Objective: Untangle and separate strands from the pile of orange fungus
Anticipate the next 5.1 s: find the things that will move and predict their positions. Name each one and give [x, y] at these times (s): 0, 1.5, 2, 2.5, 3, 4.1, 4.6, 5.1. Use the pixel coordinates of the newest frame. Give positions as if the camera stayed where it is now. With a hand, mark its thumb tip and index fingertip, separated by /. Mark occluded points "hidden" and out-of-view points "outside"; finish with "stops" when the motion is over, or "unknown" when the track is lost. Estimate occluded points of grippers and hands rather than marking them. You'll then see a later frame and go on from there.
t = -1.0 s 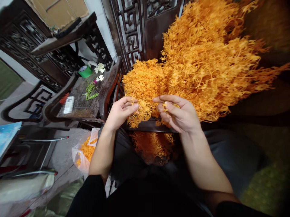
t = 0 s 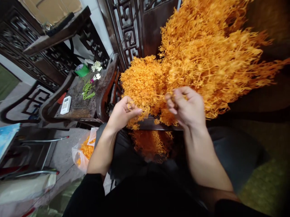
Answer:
branching orange fungus strand: [135, 119] [129, 101] [118, 88] [139, 128] [142, 113] [119, 97] [140, 108] [140, 116]
left hand: [143, 112]/[130, 109] [140, 100]/[128, 102] [122, 98]/[111, 101] [140, 160]/[142, 158] [144, 121]/[147, 114] [133, 100]/[125, 97] [145, 108]/[140, 107] [142, 110]/[137, 107]
right hand: [173, 89]/[176, 95] [143, 105]/[142, 105] [135, 132]/[127, 130] [135, 119]/[133, 125] [145, 112]/[144, 114] [155, 108]/[154, 109] [145, 110]/[147, 98] [147, 104]/[146, 105]

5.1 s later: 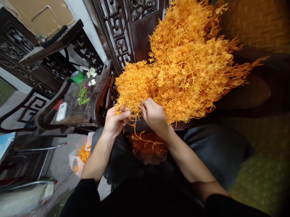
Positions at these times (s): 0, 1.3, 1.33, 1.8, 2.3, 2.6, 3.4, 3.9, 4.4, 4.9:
branching orange fungus strand: [132, 118] [124, 124] [124, 125] [123, 124] [122, 126] [134, 128] [130, 141] [139, 125] [135, 120] [130, 116]
left hand: [132, 112]/[129, 110] [124, 127]/[123, 126] [124, 127]/[123, 126] [123, 125]/[121, 125] [123, 128]/[121, 125] [132, 131]/[133, 128] [130, 135]/[129, 136] [126, 125]/[131, 127] [121, 120]/[131, 120] [119, 116]/[129, 114]
right hand: [139, 107]/[139, 108] [143, 106]/[138, 107] [143, 107]/[137, 109] [140, 114]/[140, 116] [153, 105]/[145, 108] [143, 102]/[147, 110] [161, 91]/[164, 99] [137, 120]/[135, 115] [155, 98]/[158, 101] [135, 112]/[140, 115]

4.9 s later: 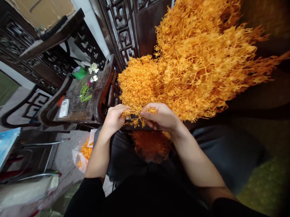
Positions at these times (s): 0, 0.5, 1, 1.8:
branching orange fungus strand: [133, 115] [120, 111] [124, 112] [122, 108]
left hand: [121, 114]/[132, 112] [115, 110]/[120, 110] [120, 111]/[127, 110] [119, 105]/[126, 103]
right hand: [140, 111]/[144, 114] [144, 111]/[142, 102] [132, 119]/[136, 126] [142, 108]/[143, 113]

